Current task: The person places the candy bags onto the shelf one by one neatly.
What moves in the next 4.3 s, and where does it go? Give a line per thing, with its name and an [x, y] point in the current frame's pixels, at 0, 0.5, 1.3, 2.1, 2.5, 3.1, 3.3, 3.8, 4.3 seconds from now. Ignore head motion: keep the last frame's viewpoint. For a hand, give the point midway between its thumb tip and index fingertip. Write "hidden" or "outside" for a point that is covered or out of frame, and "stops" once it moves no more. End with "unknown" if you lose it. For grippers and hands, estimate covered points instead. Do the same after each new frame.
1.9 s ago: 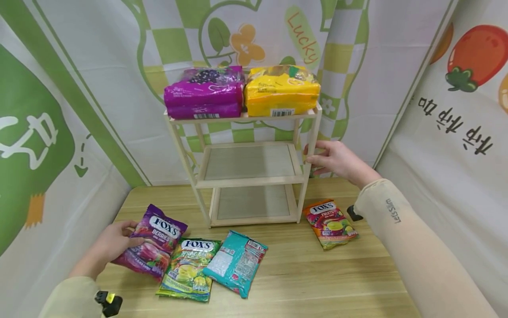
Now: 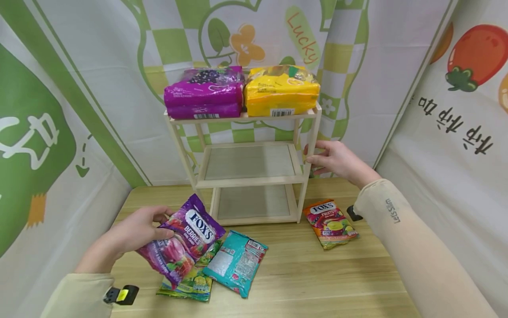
purple Fox's Berries candy bag: [183, 240] [192, 232] [206, 211] [216, 194] [217, 191] [218, 187] [220, 185] stops
left hand: [172, 224] [179, 216] [190, 200] [195, 187] stops

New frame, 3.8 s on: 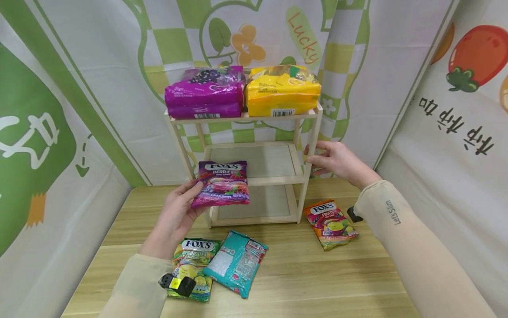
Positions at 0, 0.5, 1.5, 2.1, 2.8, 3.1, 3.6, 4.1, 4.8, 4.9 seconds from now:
purple Fox's Berries candy bag: [222, 183] [222, 182] [224, 179] [225, 178] [225, 178] [225, 177] [225, 175] [225, 172] [224, 168] [225, 168]
left hand: [194, 180] [196, 183] [207, 189] [213, 193] [217, 192] [218, 192] [218, 190] [218, 187] [216, 184] [216, 183]

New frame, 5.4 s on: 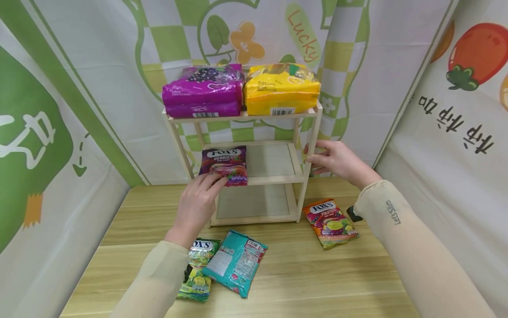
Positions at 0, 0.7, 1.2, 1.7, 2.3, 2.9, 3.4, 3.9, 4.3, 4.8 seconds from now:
left hand: [214, 181] [212, 179] [212, 177] [213, 177] [212, 176] [212, 177] [213, 176] [210, 178] [198, 177] [182, 170]

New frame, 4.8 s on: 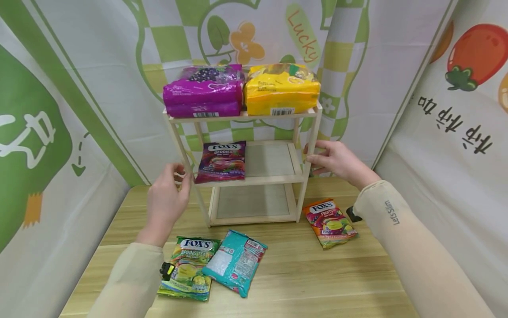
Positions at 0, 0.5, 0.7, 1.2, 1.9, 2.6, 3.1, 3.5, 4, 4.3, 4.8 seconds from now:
right hand: [299, 152] [299, 153] [299, 153] [299, 153] [306, 160] [322, 175] [327, 190] [328, 200] [328, 207] [329, 211] [329, 220]

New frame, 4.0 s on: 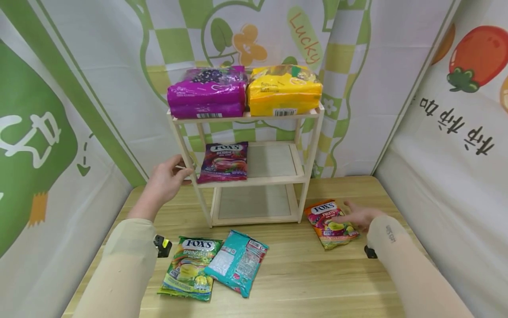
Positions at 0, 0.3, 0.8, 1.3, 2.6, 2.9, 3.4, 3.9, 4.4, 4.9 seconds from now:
right hand: [329, 208] [330, 211] [331, 221] [329, 225] [325, 225] [326, 225] stops

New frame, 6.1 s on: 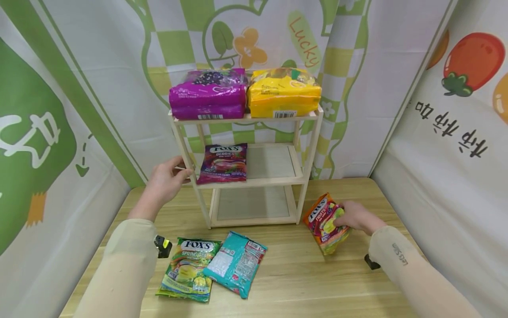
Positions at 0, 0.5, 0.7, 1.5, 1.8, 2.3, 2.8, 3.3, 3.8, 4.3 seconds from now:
orange Fox's Fruits candy bag: [327, 224] [328, 224] [328, 225] [327, 233] [326, 235] [323, 238] [315, 238] [307, 234] [302, 228] [297, 220]
right hand: [327, 216] [326, 213] [325, 213] [320, 218] [317, 220] [314, 226] [307, 224] [302, 218] [300, 213] [297, 206]

